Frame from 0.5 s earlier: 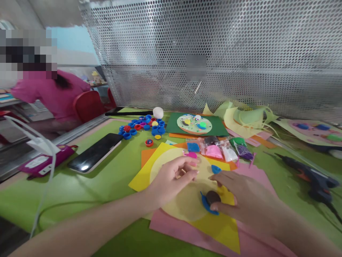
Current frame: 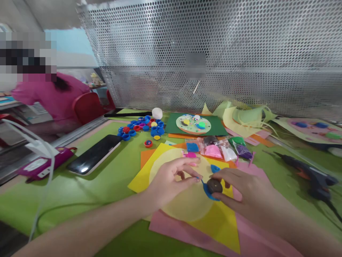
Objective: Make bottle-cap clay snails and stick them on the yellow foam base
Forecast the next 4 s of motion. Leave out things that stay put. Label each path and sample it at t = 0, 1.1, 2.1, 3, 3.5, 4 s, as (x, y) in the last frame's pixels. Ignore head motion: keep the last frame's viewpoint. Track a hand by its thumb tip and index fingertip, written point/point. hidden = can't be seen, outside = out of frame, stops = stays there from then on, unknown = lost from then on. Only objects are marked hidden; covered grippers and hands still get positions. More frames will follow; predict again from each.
left hand: (198, 178)/(200, 163) (203, 181)/(195, 157) (202, 182)/(194, 160) (200, 175)/(192, 154) (200, 177)/(187, 151) (202, 179)/(196, 162)
right hand: (220, 190)/(214, 185) (222, 193)/(220, 179) (219, 198)/(216, 183) (220, 196)/(217, 183) (220, 197)/(217, 184) (221, 200)/(216, 185)

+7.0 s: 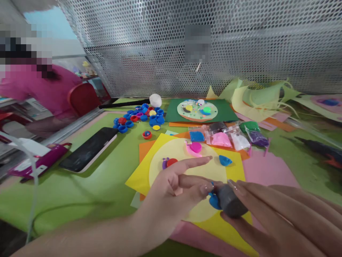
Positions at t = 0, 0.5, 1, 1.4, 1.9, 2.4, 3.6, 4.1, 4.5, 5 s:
left hand: (214, 182)/(210, 161) (208, 178)/(214, 153) (214, 189)/(208, 152) (205, 173)/(191, 133) (203, 176)/(191, 135) (203, 175)/(194, 142) (216, 190)/(198, 147) (215, 191)/(197, 148) (208, 180)/(197, 148) (205, 177)/(195, 152)

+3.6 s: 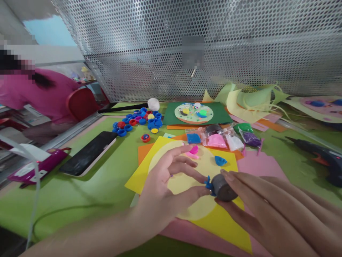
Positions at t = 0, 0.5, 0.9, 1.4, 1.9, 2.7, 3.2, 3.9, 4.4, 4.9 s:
blue clay snail with dark bottle-cap shell: (221, 187) (220, 187) (219, 188) (219, 187) (214, 192) (215, 189) (224, 177) (211, 182) (215, 192) (216, 196)
left hand: (209, 187)/(192, 148) (208, 188)/(191, 149) (202, 178)/(192, 149) (199, 175)/(190, 153) (202, 177)/(192, 151) (197, 171)/(191, 154) (203, 179)/(192, 152) (208, 186)/(201, 178) (213, 195)/(200, 189) (216, 199)/(203, 192)
right hand: (240, 199)/(229, 184) (241, 201)/(228, 185) (241, 202)/(227, 187) (240, 200)/(227, 185) (238, 204)/(221, 189) (232, 200)/(219, 185) (229, 180)/(216, 178) (227, 183)/(220, 187) (222, 185)/(229, 203) (223, 188)/(232, 206)

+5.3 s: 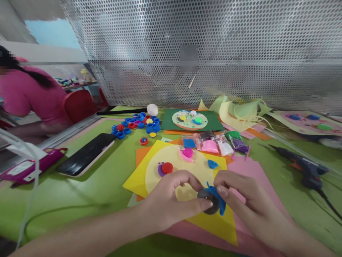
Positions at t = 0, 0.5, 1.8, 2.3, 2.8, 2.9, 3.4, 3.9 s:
blue clay snail with dark bottle-cap shell: (212, 200) (212, 202) (205, 186) (201, 212) (201, 211) (202, 214) stops
left hand: (210, 203)/(198, 195) (212, 205)/(199, 198) (206, 189)/(203, 182) (195, 196)/(210, 200) (191, 202)/(214, 198) (193, 203)/(214, 199) (201, 211)/(209, 204) (201, 203)/(210, 203)
right hand: (216, 185)/(220, 201) (216, 186)/(221, 203) (213, 194)/(222, 200) (212, 211)/(224, 219) (200, 242)/(220, 225) (200, 235)/(220, 225) (201, 229)/(223, 223) (204, 234)/(223, 222)

